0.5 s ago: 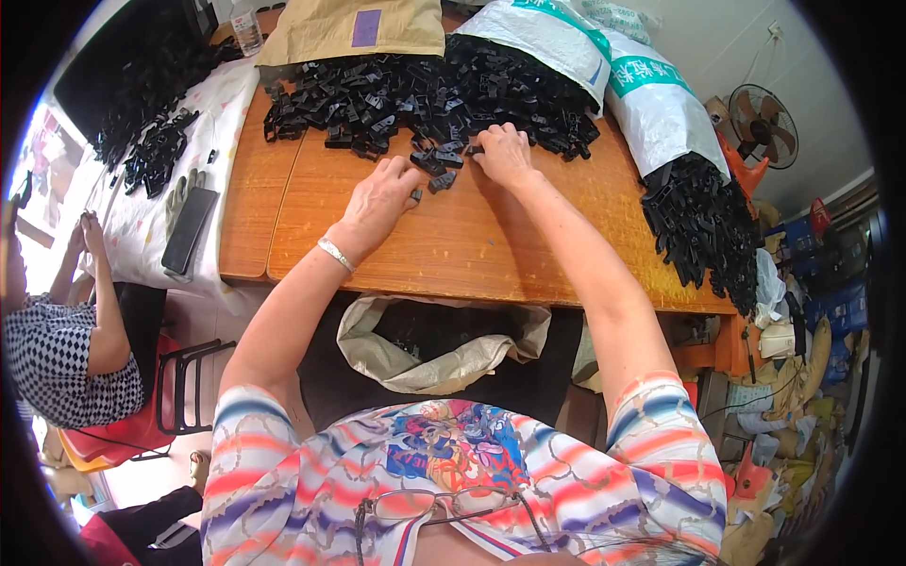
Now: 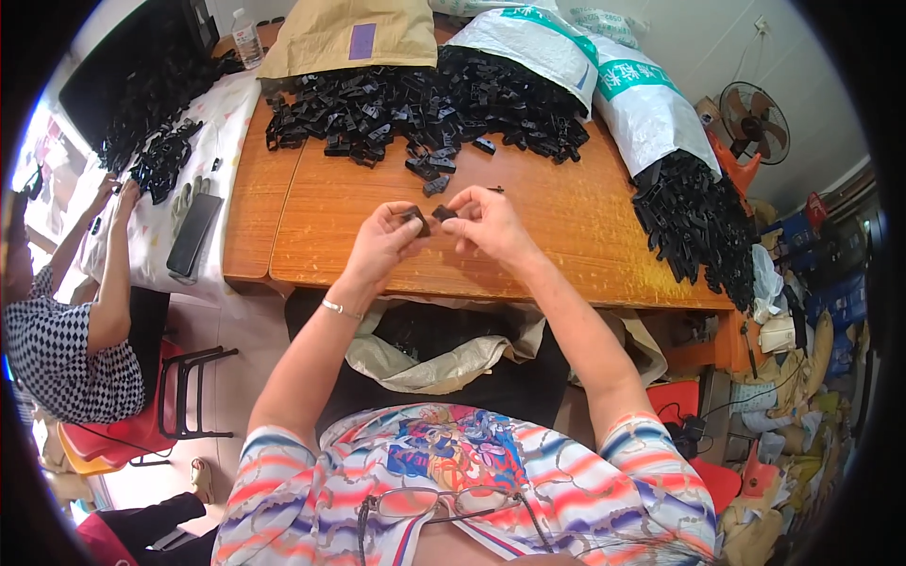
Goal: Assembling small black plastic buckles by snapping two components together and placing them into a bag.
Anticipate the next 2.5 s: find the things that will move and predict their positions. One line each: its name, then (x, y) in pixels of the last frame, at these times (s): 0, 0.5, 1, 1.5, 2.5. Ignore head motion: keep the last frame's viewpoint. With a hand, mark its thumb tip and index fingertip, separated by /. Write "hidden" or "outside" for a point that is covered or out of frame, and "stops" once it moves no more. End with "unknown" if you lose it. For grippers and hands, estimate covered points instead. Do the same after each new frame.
black plastic buckle body: (418, 222) (428, 244) (429, 235) (426, 235) (430, 298)
black plastic buckle clip: (443, 214) (452, 232) (444, 228) (441, 227) hidden
left hand: (416, 215)/(414, 211) (423, 233)/(428, 226) (428, 237)/(435, 231) (419, 237)/(422, 224) (430, 308)/(430, 289)
right hand: (446, 221)/(451, 210) (447, 244)/(449, 224) (436, 243)/(438, 227) (443, 240)/(443, 225) (450, 289)/(455, 272)

